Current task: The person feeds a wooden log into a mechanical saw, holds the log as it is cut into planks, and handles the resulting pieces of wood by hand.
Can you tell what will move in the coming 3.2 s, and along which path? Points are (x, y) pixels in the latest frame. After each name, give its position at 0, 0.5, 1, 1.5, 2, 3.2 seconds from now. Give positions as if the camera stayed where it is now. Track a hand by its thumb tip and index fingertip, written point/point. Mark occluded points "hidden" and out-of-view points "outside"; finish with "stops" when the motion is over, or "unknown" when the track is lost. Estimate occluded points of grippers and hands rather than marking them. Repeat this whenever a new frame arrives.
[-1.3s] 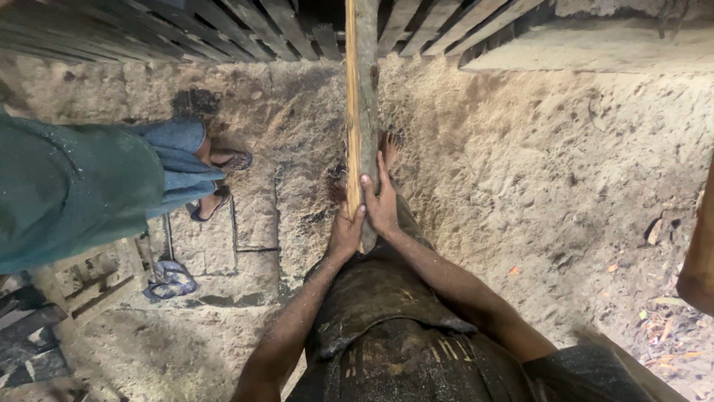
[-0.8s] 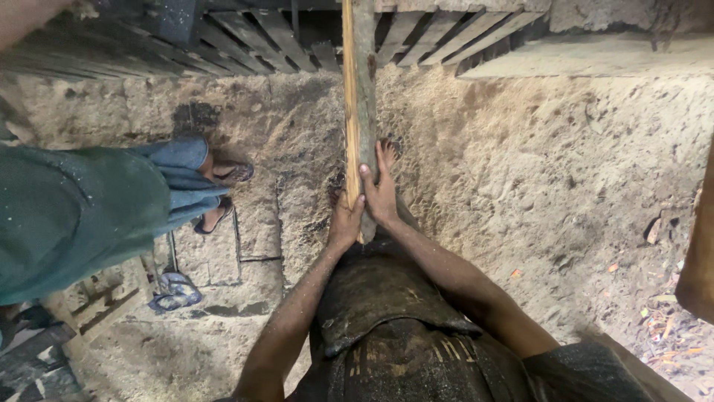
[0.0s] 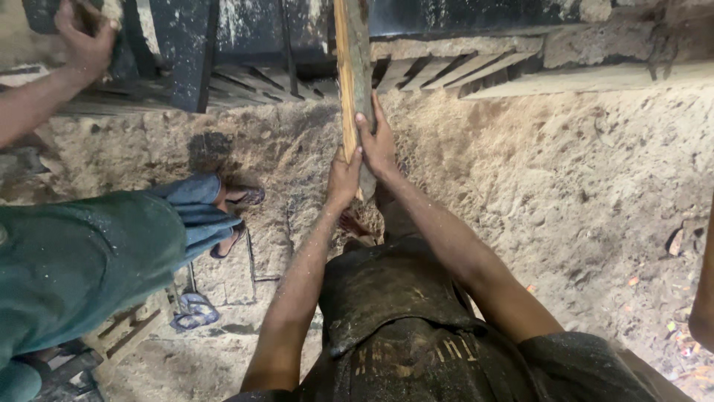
long wooden log with bark and a sawn face: (354, 78) (352, 85) (350, 107) (346, 72) (389, 28) outside
left hand: (359, 148)/(357, 144) (355, 174)/(359, 172) (351, 178)/(355, 181) (338, 140)/(342, 139) (322, 205)/(323, 200) (258, 233)/(257, 221)
right hand: (358, 112)/(377, 89) (352, 134)/(368, 105) (357, 194)/(362, 162) (349, 134)/(354, 100) (377, 79)/(392, 38) (380, 161)/(387, 151)

